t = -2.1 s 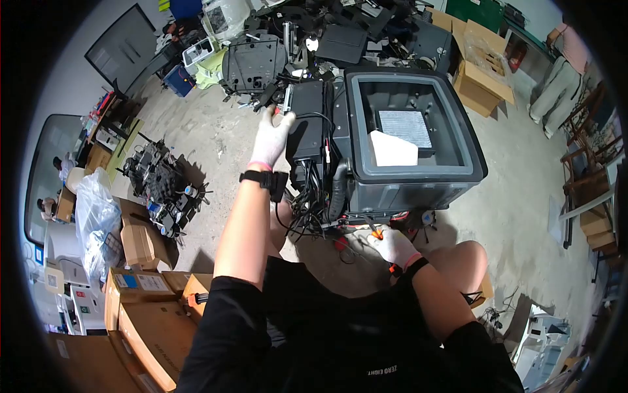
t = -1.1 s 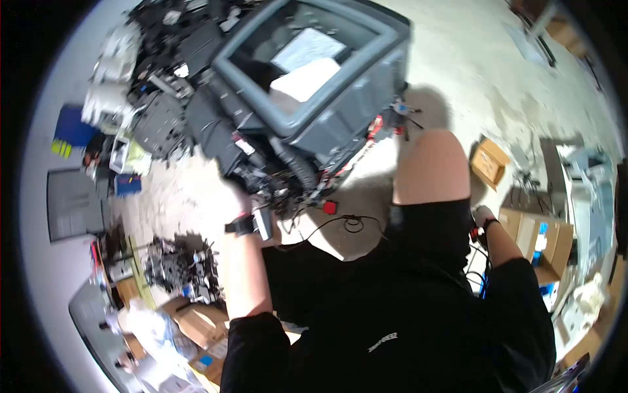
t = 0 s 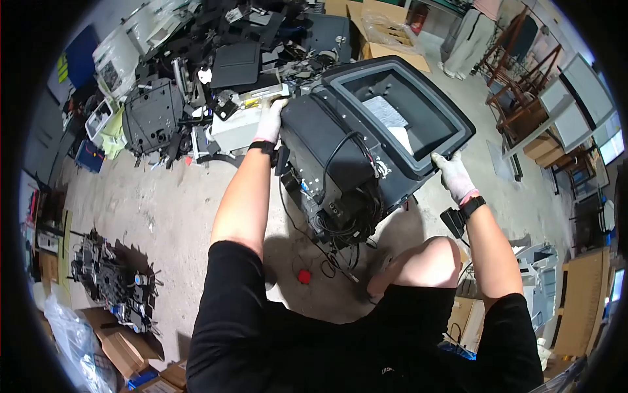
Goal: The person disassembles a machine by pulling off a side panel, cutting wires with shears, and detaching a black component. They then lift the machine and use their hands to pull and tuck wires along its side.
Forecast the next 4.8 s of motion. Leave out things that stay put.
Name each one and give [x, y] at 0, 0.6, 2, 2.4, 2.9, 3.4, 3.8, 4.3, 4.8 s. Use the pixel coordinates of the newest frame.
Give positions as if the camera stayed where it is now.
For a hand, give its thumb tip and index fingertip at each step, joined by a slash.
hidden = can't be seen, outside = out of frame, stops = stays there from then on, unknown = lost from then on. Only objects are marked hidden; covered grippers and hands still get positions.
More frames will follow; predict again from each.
dark gray machine with open tub: [368, 147] [345, 147] [293, 199] [298, 212] stops
thin black wire: hidden hidden [228, 253] [203, 237] [208, 242] [227, 253] [215, 247] [215, 252] [213, 260]
left hand: [284, 100]/[282, 94] [246, 139]/[240, 132] [221, 259]/[218, 241] [202, 252]/[209, 246] [230, 256]/[224, 250] [215, 280]/[212, 266] [234, 252]/[231, 243] [228, 255]/[229, 247] [228, 262]/[224, 251]
right hand: [432, 155]/[455, 149] [417, 135]/[423, 126] [306, 169]/[303, 152] [210, 230]/[208, 226] [205, 250]/[216, 245] [215, 238]/[224, 230] [209, 248]/[214, 243] [205, 252]/[205, 246] [215, 258]/[213, 252]

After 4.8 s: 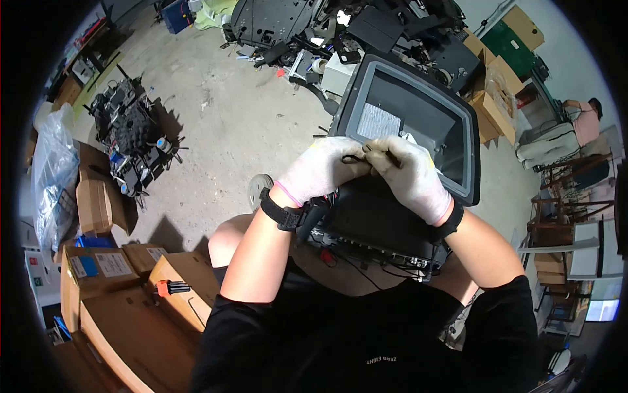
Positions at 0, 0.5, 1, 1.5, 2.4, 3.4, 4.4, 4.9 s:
left hand: [365, 169]/[368, 158] [361, 165]/[359, 158] [344, 155]/[338, 156] [344, 154]/[339, 148] [343, 142]/[328, 128] [337, 137]/[333, 126] [332, 169]/[327, 167] [339, 177]/[307, 187]
right hand: [373, 156]/[370, 151] [364, 127]/[369, 129] [370, 164]/[376, 159] [368, 166]/[371, 161] [366, 164]/[372, 157] [366, 166]/[376, 163] [363, 170]/[369, 162] [395, 212]/[403, 153]

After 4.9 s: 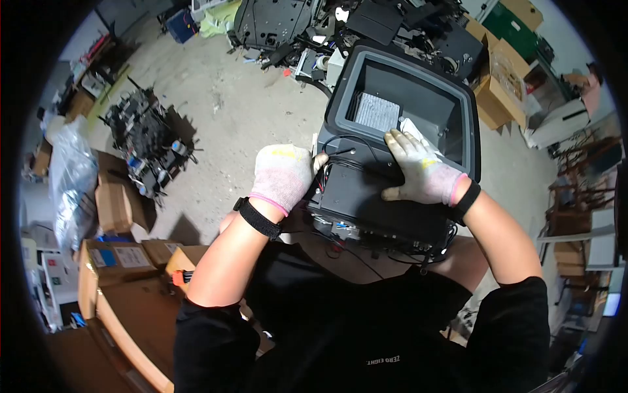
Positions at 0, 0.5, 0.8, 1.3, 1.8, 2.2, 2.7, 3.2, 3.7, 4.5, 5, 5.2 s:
thin black wire: [349, 139] [349, 139] [349, 139] [354, 143] [356, 140] [351, 138] [360, 133] [360, 131] [364, 134] [358, 139] [350, 139] [351, 140]
left hand: [327, 159]/[298, 170] [349, 179]/[323, 190] [389, 193]/[380, 189] [353, 161]/[359, 154] [368, 129]/[368, 139] [355, 126]/[359, 135] [351, 140]/[357, 132] [352, 138]/[354, 127] [357, 137]/[355, 132] [355, 144]/[354, 143] [355, 150]/[352, 147] [355, 151]/[353, 148]

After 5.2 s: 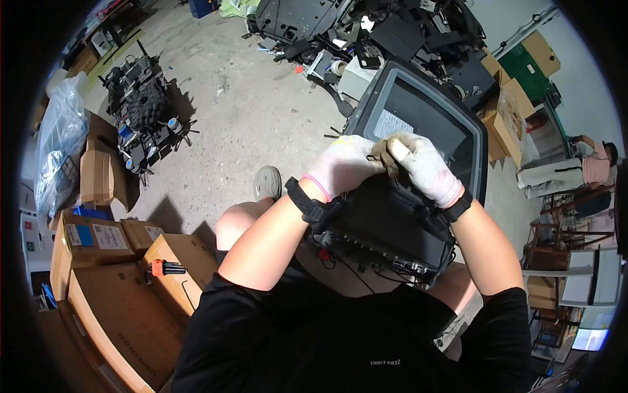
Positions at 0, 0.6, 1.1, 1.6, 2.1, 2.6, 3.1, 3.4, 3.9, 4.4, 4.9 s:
thin black wire: [376, 157] [378, 155] [381, 157] [383, 158] [384, 152] [377, 157] [373, 157] [373, 156] [378, 160] [389, 163] [396, 177]
right hand: [386, 150]/[375, 152] [396, 143]/[389, 148] [390, 150]/[388, 149] [400, 145]/[388, 146] [395, 140]/[387, 133] [384, 146]/[380, 152] [385, 135]/[374, 150] [382, 145]/[375, 153] [386, 139]/[383, 142] [430, 139]/[415, 138] [499, 207]/[484, 198]

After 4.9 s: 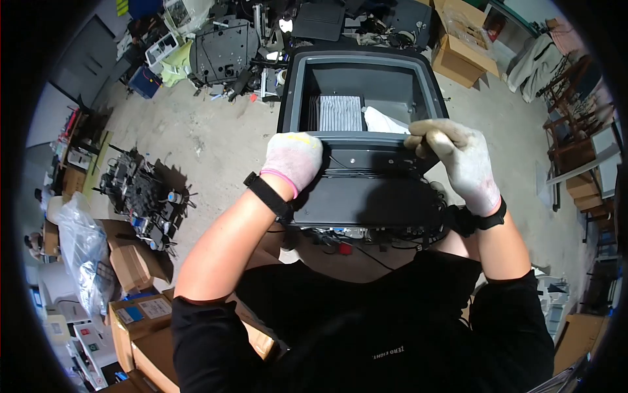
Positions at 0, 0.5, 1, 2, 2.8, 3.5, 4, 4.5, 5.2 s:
thin black wire: [333, 158] [336, 163] [335, 161] hidden hidden hidden hidden hidden [304, 153]
small open cardboard box: hidden hidden [487, 254] [487, 254] [487, 254] [472, 271] [456, 298] [493, 298] hidden
left hand: [319, 156]/[306, 155] [319, 157]/[301, 161] [320, 156]/[301, 161] [477, 215]/[477, 225] [366, 189]/[355, 164] [366, 187]/[352, 164] [369, 187]/[355, 165] [371, 160]/[363, 147] [360, 203]/[353, 176]
right hand: [428, 132]/[410, 133] [521, 165]/[511, 162] [525, 194]/[516, 195] [484, 219]/[488, 214] [469, 269]/[461, 272] [454, 280]/[450, 283] [446, 313]/[445, 316] [522, 221]/[517, 220] [396, 164]/[403, 162]

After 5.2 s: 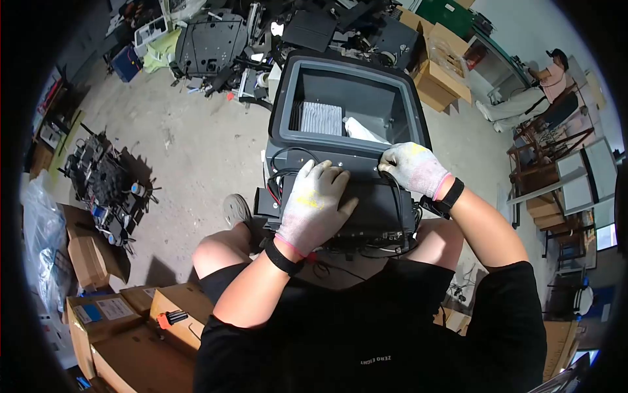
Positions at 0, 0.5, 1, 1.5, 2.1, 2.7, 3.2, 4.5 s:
black cable tie: [379, 165] [384, 161] [369, 159] [363, 157] [363, 157] [360, 158] [369, 172] hidden
left hand: [352, 199]/[347, 173] [383, 173]/[373, 176] [358, 149]/[349, 147] [353, 148]/[345, 145] [351, 160]/[345, 152] [341, 160]/[338, 153] [360, 185]/[351, 177] [414, 195]/[396, 202]
right hand: [384, 167]/[389, 167] [385, 137]/[385, 133] [387, 166]/[390, 161] [381, 164]/[386, 161] [382, 163]/[382, 161] [383, 164]/[383, 164] [382, 165]/[383, 163] [398, 166]/[396, 143]

